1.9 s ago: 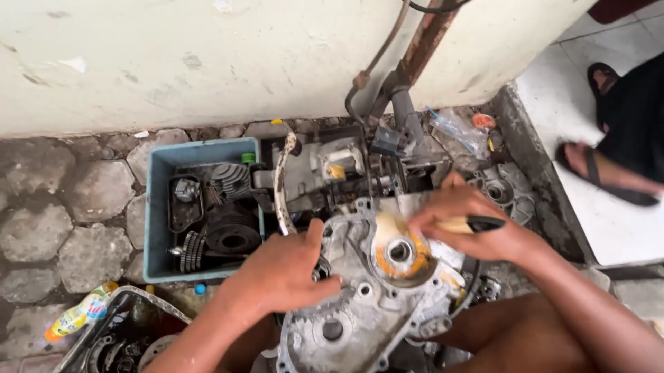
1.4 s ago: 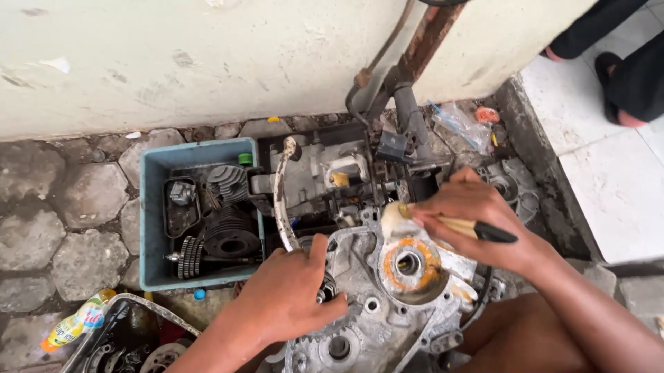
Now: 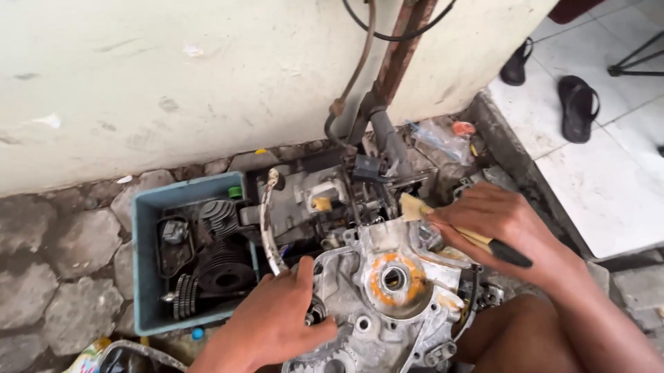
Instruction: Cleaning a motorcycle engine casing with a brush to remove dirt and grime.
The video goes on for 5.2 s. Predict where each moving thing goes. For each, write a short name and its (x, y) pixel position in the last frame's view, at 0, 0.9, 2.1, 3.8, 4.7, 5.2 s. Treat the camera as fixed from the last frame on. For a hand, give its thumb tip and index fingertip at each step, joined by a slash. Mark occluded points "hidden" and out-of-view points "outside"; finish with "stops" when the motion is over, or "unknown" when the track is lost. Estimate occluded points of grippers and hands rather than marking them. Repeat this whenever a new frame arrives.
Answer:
wooden paintbrush with black-tipped handle: (467, 235) (509, 233) (526, 274) (443, 238) (436, 285) (429, 264)
left hand: (340, 322)/(320, 273) (328, 325)/(311, 272) (330, 323)/(308, 271) (333, 313)/(303, 258) (327, 319)/(302, 261) (328, 319)/(298, 261)
right hand: (434, 231)/(427, 222) (492, 242)/(478, 227) (505, 284)/(487, 270) (423, 241)/(413, 234) (411, 288)/(401, 283) (395, 261)/(385, 254)

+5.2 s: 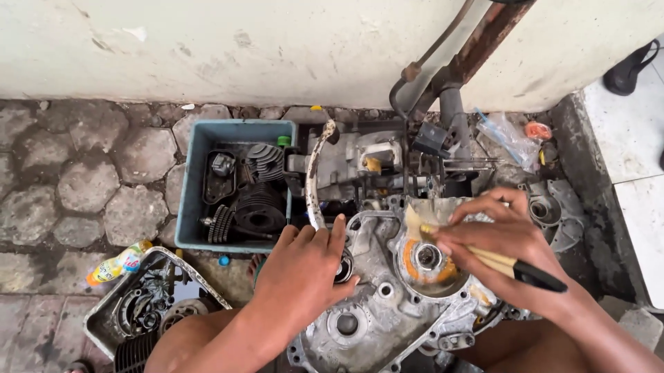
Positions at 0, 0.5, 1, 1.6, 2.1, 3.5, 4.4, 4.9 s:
wooden paintbrush with black-tipped handle: (486, 257) (460, 264) (473, 279) (505, 275) (503, 276) (494, 299) (515, 291) (570, 304)
right hand: (448, 244)/(438, 235) (426, 251)/(429, 259) (440, 269)/(435, 267) (471, 269)/(462, 266) (471, 282)/(459, 276) (463, 296)/(462, 299) (494, 284)/(500, 294) (522, 310)/(520, 311)

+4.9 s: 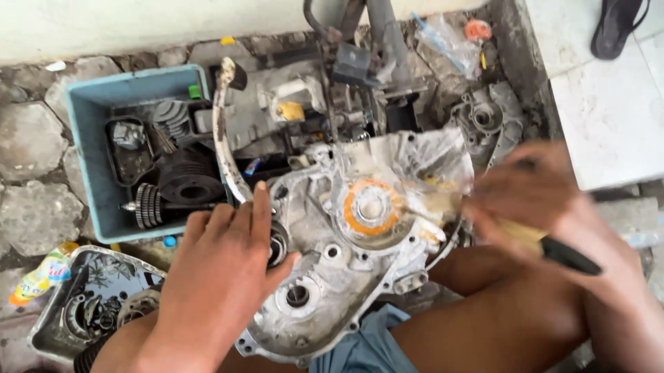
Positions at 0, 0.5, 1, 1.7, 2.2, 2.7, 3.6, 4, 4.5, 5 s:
wooden paintbrush with black-tipped handle: (513, 229) (490, 241) (481, 201) (419, 161) (387, 135) (318, 52) (453, 78) (448, 72) (401, 224) (383, 255)
left hand: (295, 259)/(260, 184) (294, 252)/(259, 181) (294, 248)/(261, 180) (295, 252)/(264, 183) (295, 250)/(264, 182) (294, 246)/(262, 182) (294, 250)/(261, 184) (294, 248)/(259, 182) stops
right hand: (466, 246)/(465, 244) (469, 226)/(471, 234) (438, 208)/(431, 213) (374, 175)/(379, 182) (349, 120)/(355, 127) (292, 53)/(311, 63) (411, 78)/(414, 92) (420, 72)/(408, 80) (357, 232)/(339, 212) (369, 229)/(378, 244)

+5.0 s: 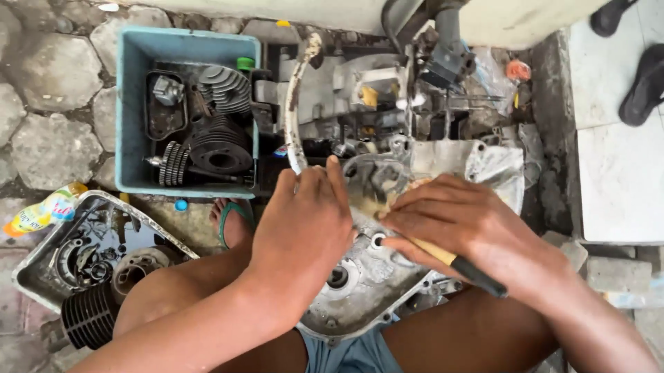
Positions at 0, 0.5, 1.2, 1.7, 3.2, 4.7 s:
wooden paintbrush with black-tipped handle: (434, 249) (415, 232) (422, 246) (418, 187) (420, 253) (474, 176)
left hand: (344, 223)/(329, 156) (308, 203)/(327, 152) (337, 224)/(330, 163) (444, 292)/(491, 284) (337, 238)/(324, 160) (345, 247)/(320, 181)
right hand: (422, 222)/(432, 238) (390, 215)/(388, 209) (391, 224)/(403, 242) (386, 165)/(410, 199) (356, 201)/(387, 226) (422, 174)/(444, 193)

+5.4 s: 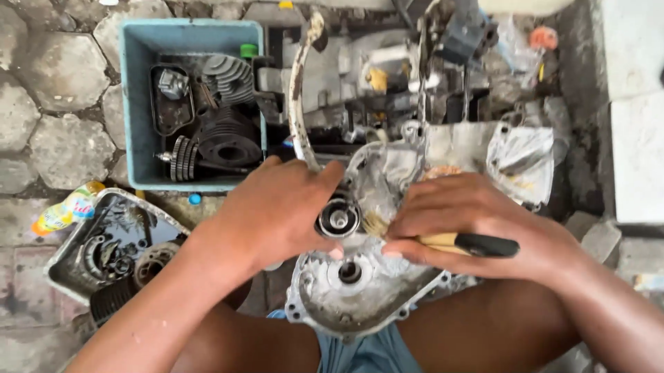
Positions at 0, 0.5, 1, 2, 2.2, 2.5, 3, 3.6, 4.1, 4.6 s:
wooden paintbrush with black-tipped handle: (440, 240) (445, 240) (445, 197) (455, 303) (433, 330) (415, 352) (391, 352) (364, 369) (378, 340) (397, 335)
silver engine casing with orange ring: (409, 220) (407, 228) (408, 226) (405, 229) (401, 230) (401, 236) (393, 236) (394, 238) (379, 241) (385, 238)
left hand: (343, 264)/(338, 185) (324, 275)/(322, 188) (329, 264)/(316, 189) (332, 251)/(311, 190) (335, 253)/(313, 196) (343, 259)/(322, 184) (342, 261)/(322, 189) (343, 261)/(320, 187) (342, 225)/(306, 201) (337, 197)/(312, 174)
right hand: (406, 239)/(401, 242) (376, 237)/(383, 224) (393, 210)/(386, 203) (409, 312)/(408, 313) (418, 333)/(389, 325) (375, 364)/(368, 349) (349, 362)/(336, 349) (369, 303)/(343, 316) (390, 299)/(369, 289) (447, 289)/(405, 278)

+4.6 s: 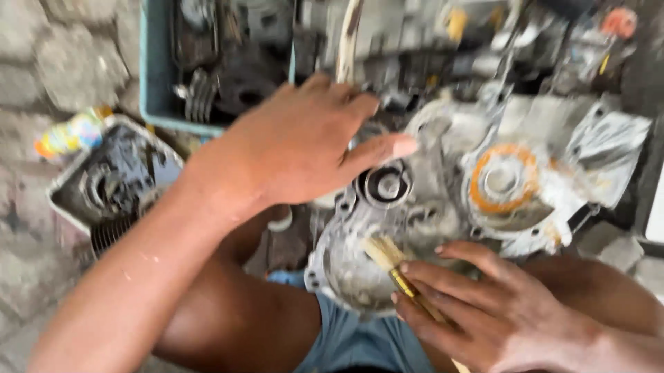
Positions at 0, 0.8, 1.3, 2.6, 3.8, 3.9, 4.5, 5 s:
wooden paintbrush with black-tipped handle: (425, 309) (450, 316) (437, 313) outside outside outside outside outside
silver engine casing with orange ring: (448, 205) (453, 201) (452, 205) (470, 201) (465, 203) (459, 204) (465, 208) (478, 206)
left hand: (406, 148)/(366, 120) (404, 133)/(369, 110) (427, 120)/(376, 92) (436, 100)/(378, 140) (431, 106)/(381, 135) (426, 104)/(375, 127) (436, 105)/(384, 140) (440, 104)/(372, 148)
right hand: (489, 270)/(444, 253) (438, 299)/(431, 295) (459, 335)/(429, 313) outside outside outside outside outside

